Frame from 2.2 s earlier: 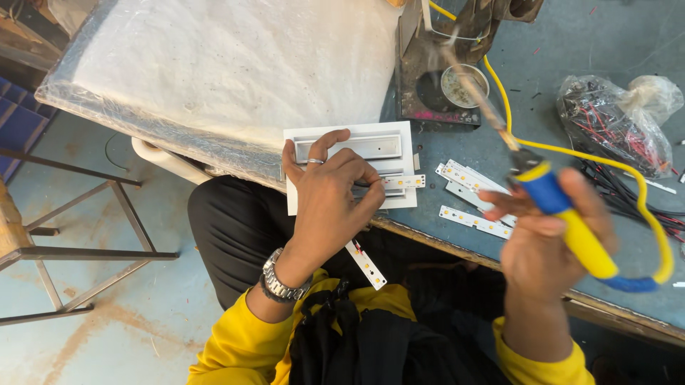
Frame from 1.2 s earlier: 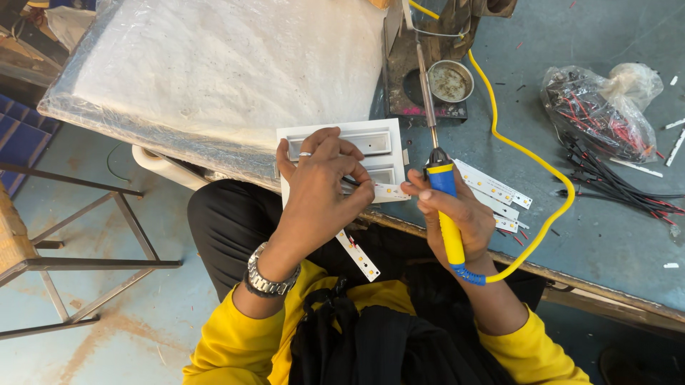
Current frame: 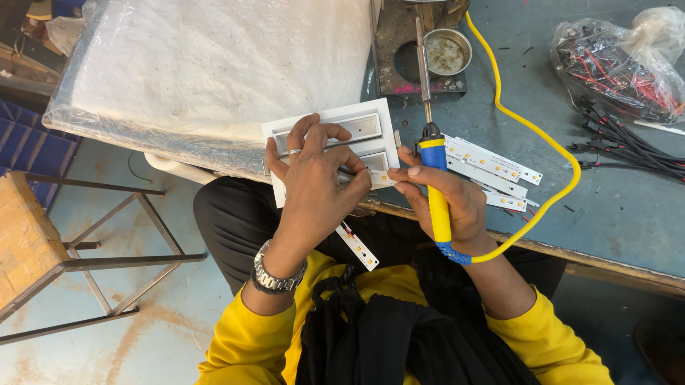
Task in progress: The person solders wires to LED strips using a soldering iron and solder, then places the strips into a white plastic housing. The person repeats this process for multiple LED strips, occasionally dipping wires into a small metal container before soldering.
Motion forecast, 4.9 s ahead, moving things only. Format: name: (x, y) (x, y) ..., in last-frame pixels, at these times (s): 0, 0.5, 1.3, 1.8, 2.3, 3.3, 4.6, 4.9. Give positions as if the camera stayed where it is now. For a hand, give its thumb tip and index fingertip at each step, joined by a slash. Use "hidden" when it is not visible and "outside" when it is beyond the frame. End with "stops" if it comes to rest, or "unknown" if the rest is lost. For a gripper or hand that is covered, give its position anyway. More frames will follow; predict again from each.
yellow and blue soldering iron: (435, 168) (580, 196) (509, 214) (507, 214) (515, 208) (633, 156) (637, 196) (631, 200)
white plastic light housing: (332, 151) (331, 152) (332, 152) (332, 152) (332, 152) (329, 154) hidden outside
white LED strip: (381, 179) (390, 180) (392, 180) (393, 180) (392, 180) (391, 161) hidden hidden
left hand: (363, 178)/(354, 177) (365, 179)/(357, 181) (365, 174)/(356, 179) (366, 176)/(357, 181) (368, 179)/(357, 180) (368, 158)/(350, 127) outside outside
right hand: (398, 183)/(415, 168) (610, 235)/(609, 195) (521, 210)/(508, 201) (517, 213)/(505, 204) (530, 203)/(515, 197) (669, 190)/(627, 176) (615, 208)/(633, 182) (607, 208)/(634, 181)

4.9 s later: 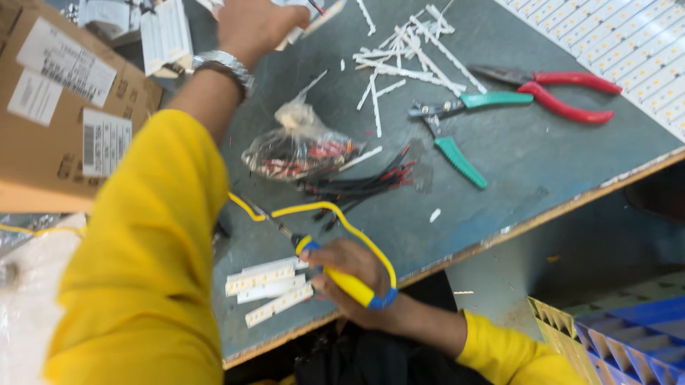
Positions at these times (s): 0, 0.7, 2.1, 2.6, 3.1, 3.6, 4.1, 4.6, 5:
yellow and blue soldering iron: (326, 264) (333, 263) (280, 227) (180, 186) hidden hidden hidden (138, 192) (138, 192)
white plastic light housing: hidden hidden (77, 215) outside outside outside outside (208, 383) (215, 364)
bundle of black and red wires: (355, 188) (355, 188) (355, 188) (355, 188) (355, 188) (355, 188) (348, 198) (305, 239) (334, 229)
right hand: (319, 279)/(309, 257) (326, 291)/(328, 267) (277, 245)/(270, 217) (170, 200)/(174, 188) (171, 245)/(159, 231) (405, 177)/(405, 164) (391, 193)/(384, 179) (356, 222)/(328, 206) (388, 200)/(363, 208)

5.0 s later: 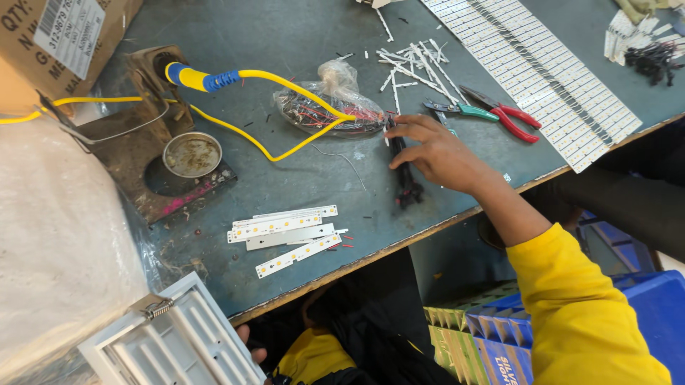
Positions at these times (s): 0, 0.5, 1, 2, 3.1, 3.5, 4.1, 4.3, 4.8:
white plastic light housing: (177, 344) (182, 356) (191, 360) (178, 323) (148, 353) (148, 355) (144, 370) (140, 376) (138, 379)
bundle of black and red wires: (400, 166) (401, 156) (401, 156) (420, 152) (394, 190) hidden hidden hidden hidden
black cable pair with red tips: hidden hidden hidden hidden (273, 253) (265, 333) (268, 359) (263, 367) (261, 374)
left hand: (154, 379)/(204, 292) outside/(202, 303) outside/(203, 325) (166, 370)/(187, 309) outside/(135, 375) outside/(134, 374) outside outside outside
right hand: (416, 163)/(396, 167) (358, 166)/(348, 150) (292, 192)/(272, 184) (428, 155)/(430, 132) (301, 251)/(299, 248) (279, 314)/(277, 320) (293, 341)/(286, 346) (288, 355)/(286, 357) (292, 368)/(286, 365)

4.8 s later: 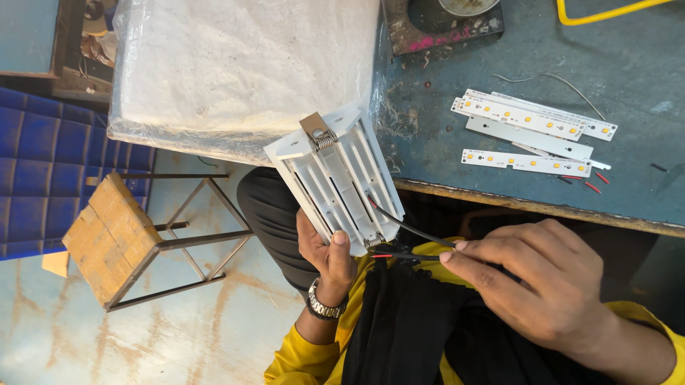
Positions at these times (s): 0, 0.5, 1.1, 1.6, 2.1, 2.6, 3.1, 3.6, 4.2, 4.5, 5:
white plastic light housing: (336, 182) (337, 184) (341, 182) (353, 181) (382, 184) (377, 178) (366, 179) (355, 172) (350, 171) stops
black cable pair with red tips: (426, 245) (431, 240) (428, 242) (410, 245) (396, 230) (413, 225) (404, 238) (407, 235) stops
left hand: (339, 233)/(318, 194) (342, 237)/(322, 200) (343, 238)/(322, 199) (352, 238)/(330, 196) (375, 231)/(359, 192) (373, 220)/(355, 182) (367, 226)/(341, 184) (365, 230)/(320, 185) (367, 232)/(311, 192) (370, 241)/(308, 202) (375, 241)/(314, 200)
right hand: (454, 260)/(453, 255) (455, 260)/(458, 253) (448, 267)/(443, 254) (431, 270)/(424, 255) (421, 239)/(406, 231) (443, 232)/(431, 229) (424, 255)/(418, 254) (407, 272)/(403, 258) (414, 269)/(408, 255) (415, 274)/(414, 266) (405, 274)/(401, 256)

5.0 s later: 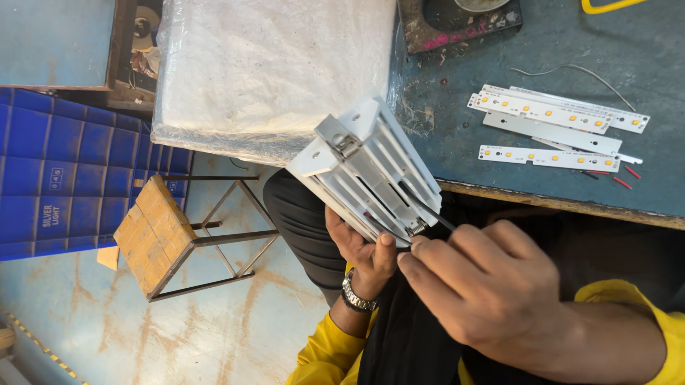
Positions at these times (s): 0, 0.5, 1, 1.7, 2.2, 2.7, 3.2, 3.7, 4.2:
white plastic light housing: (366, 173) (384, 158) (382, 109) (407, 155) (403, 133) (380, 124) (392, 112) (356, 117) (342, 104)
black cable pair with red tips: (417, 225) (406, 210) (388, 187) (360, 151) (372, 131) (381, 117) (387, 106) (324, 110) (326, 102)
left hand: (390, 238)/(333, 198) (393, 219)/(349, 177) (388, 160)/(348, 108) (379, 162)/(364, 116) (387, 167)/(371, 122) (368, 167)/(351, 118) (315, 163)/(346, 115) (299, 156)/(343, 144) (354, 135)/(387, 141)
right hand: (414, 267)/(410, 249) (406, 259)/(412, 242) (397, 141)/(415, 144) (368, 168)/(331, 134) (379, 165)/(347, 96) (374, 226)/(334, 138) (405, 186)/(398, 120) (369, 173)/(357, 143) (347, 107)/(356, 102)

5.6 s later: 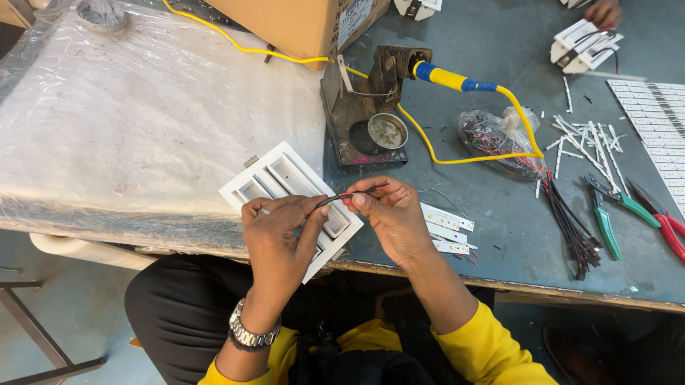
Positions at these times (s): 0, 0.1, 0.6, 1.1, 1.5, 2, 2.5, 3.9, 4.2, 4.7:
black cable pair with red tips: (342, 196) (342, 196) (332, 200) (331, 213) (344, 218) (351, 238) (351, 237) (343, 238) stops
left hand: (326, 207)/(324, 202) (326, 208)/(324, 202) (340, 225)/(342, 209) (340, 236)/(343, 226) (351, 243)/(355, 233) (354, 247)/(355, 242) (349, 246)/(348, 239) (347, 246)/(344, 241) (343, 244)/(344, 238) (342, 242)/(343, 238)
right hand: (360, 199)/(360, 187) (360, 199)/(360, 187) (357, 181)/(359, 161) (339, 167)/(336, 133) (391, 237)/(384, 221) (369, 236)/(362, 235) (374, 235)/(361, 224) (362, 243)/(357, 238) (362, 242)/(355, 239) (363, 236)/(356, 239)

